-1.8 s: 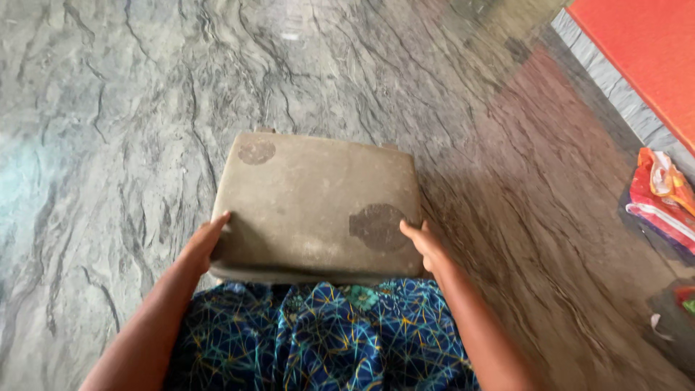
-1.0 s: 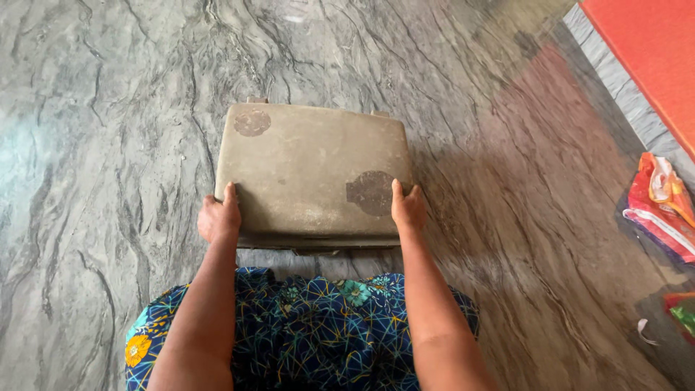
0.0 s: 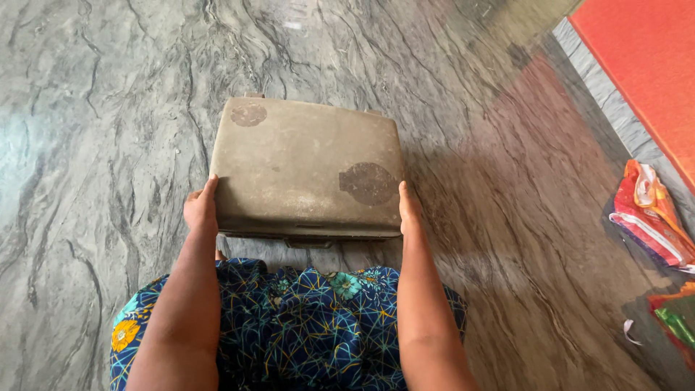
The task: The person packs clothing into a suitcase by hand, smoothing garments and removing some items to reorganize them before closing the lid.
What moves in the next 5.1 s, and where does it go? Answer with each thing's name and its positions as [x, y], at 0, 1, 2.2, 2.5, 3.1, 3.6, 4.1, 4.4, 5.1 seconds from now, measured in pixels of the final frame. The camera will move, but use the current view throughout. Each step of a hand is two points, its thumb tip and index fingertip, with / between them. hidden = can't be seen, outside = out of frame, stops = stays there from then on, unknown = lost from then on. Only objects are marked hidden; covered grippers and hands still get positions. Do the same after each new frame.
left hand: [214, 178]/[211, 193] [217, 168]/[210, 188] [215, 166]/[204, 183] [180, 146]/[190, 157] [214, 155]/[172, 126] [211, 153]/[171, 133] [211, 163]/[173, 137] [225, 165]/[179, 142] [228, 143]/[183, 124]
right hand: [402, 181]/[405, 193] [400, 179]/[407, 191] [411, 172]/[413, 196] [445, 164]/[427, 175] [433, 181]/[455, 152] [409, 171]/[439, 161] [437, 167]/[444, 158] [452, 167]/[455, 160] [464, 141]/[463, 136]

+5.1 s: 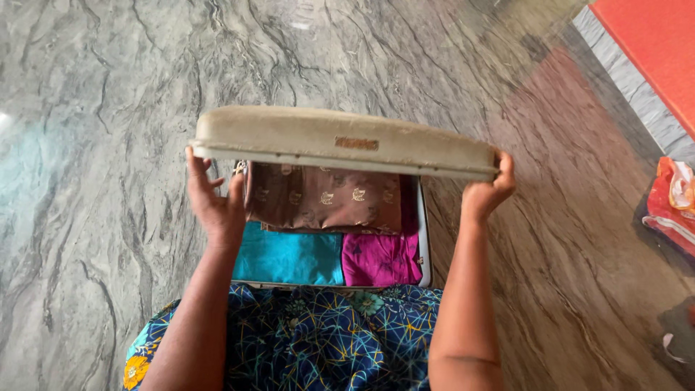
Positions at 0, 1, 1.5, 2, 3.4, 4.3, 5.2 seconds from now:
beige hard-shell suitcase: [331, 195] [334, 184] [332, 177] [325, 186] [333, 199] [328, 226] [328, 226]
left hand: [237, 171]/[190, 152] [243, 161]/[221, 148] [242, 113]/[240, 104] [240, 129]/[240, 112] [257, 136]/[247, 136] [281, 205]/[250, 194] [270, 203]/[259, 194]
right hand: [490, 156]/[488, 150] [482, 87]/[485, 82] [423, 115]/[448, 107] [409, 134]/[417, 128] [410, 155]/[421, 152] [380, 229]/[392, 186] [393, 217]/[383, 187]

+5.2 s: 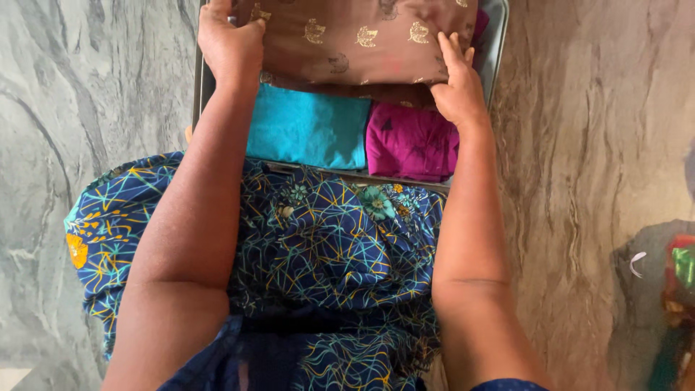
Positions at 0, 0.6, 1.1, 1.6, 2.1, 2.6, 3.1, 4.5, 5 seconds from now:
brown cloth with gold motifs: [353, 33] [360, 40] [365, 41] [365, 45] [558, 11] [544, 92] [548, 85] [564, 20] [564, 20]
magenta patterned garment: [413, 138] [413, 138] [413, 138] [413, 138] [413, 138] [413, 138] [413, 138] [418, 77] [415, 79]
left hand: [259, 23]/outside [274, 29]/[227, 6] [276, 32]/[251, 4] [259, 32]/[241, 12] [254, 6]/[237, 8] [256, 14]/[237, 10] [257, 12]/[237, 10] [273, 21]/outside [272, 22]/outside
right hand: [440, 87]/[443, 33] [458, 52]/[473, 46] [443, 69]/[462, 41] [446, 81]/[465, 54] [629, 59]/outside [558, 120]/[565, 126] [536, 131]/[543, 139] [446, 47]/[436, 46] [382, 70]/[425, 42]

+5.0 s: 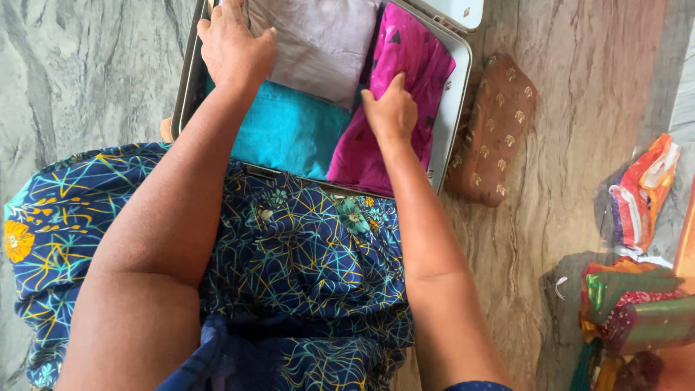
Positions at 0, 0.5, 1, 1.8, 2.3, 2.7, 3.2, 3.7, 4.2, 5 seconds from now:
magenta patterned garment: [396, 103] [398, 102] [449, 99] [498, 125] [502, 122] [498, 129] [491, 130] stops
pale lavender folded cloth: [315, 46] [315, 46] [315, 46] [315, 46] [315, 46] [315, 46] [313, 35] [315, 33] [561, 30] [515, 134]
left hand: [269, 32]/[241, 1] [270, 33]/outside [269, 32]/outside [271, 36]/[241, 1] [270, 37]/outside [272, 36]/[241, 0] [254, 35]/[240, 3] [252, 30]/outside [289, 52]/[265, 24] [256, 64]/[247, 45]
right hand: [365, 92]/[405, 73] [387, 91]/[394, 82] [490, 88]/[494, 51] [511, 163]/[501, 157] [514, 134]/[513, 134] [505, 160]/[510, 167] [388, 63]/[388, 60] [343, 64]/[349, 52] [556, 73]/[580, 63] [489, 98]/[495, 104]

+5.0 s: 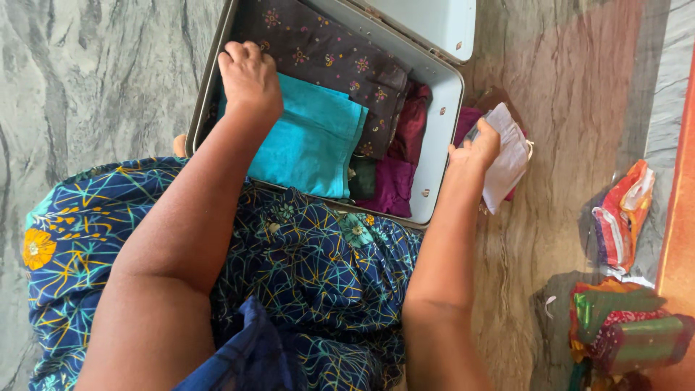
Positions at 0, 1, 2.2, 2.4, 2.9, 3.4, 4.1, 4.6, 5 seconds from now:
pale lavender folded cloth: [502, 155] [480, 205] stops
turquoise folded cloth: [302, 133] [302, 133] [371, 105] [473, 77] [493, 148] [496, 142] [473, 181] stops
dark grey floral cloth: [329, 60] [329, 60] [329, 60] [329, 60] [329, 60] [330, 82] [376, 65] [553, 91] [504, 138]
left hand: [264, 86]/[256, 68] [257, 82]/[249, 71] [358, 67]/[348, 38] [325, 59]/[314, 46] [278, 65]/[262, 40] [269, 68]/[236, 22] [378, 132]/[366, 84] [372, 104]/[357, 62] [354, 108]/[349, 71]
right hand: [478, 122]/[483, 128] [430, 101]/[432, 89] [398, 110]/[408, 88] [501, 100]/[521, 81] [491, 160]/[480, 166] [504, 160]/[520, 178] [365, 100]/[369, 77] [614, 128]/[607, 94] [511, 158]/[509, 149]

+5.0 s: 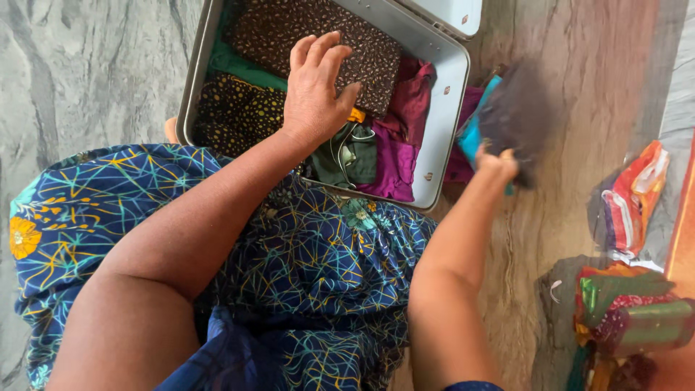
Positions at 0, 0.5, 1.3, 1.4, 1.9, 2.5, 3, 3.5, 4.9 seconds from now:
dark brown speckled cloth: [317, 46] [317, 46] [324, 56] [324, 57] [325, 54] [325, 54] [519, 48] [568, 198] [513, 220]
left hand: [353, 90]/[347, 50] [278, 45]/[249, 26] [285, 48]/[265, 35] [278, 44]/[272, 37] [267, 47]/[265, 42] [265, 52]/[260, 45] [276, 43]/[268, 44] [278, 55]/[268, 48] [258, 63]/[243, 37]
right hand: [520, 143]/[518, 134] [510, 150]/[494, 147] [471, 82]/[502, 68] [446, 76]/[472, 58] [392, 81]/[401, 77] [377, 78]/[385, 62] [552, 73]/[585, 65] [546, 183]/[533, 192] [482, 203]/[475, 212]

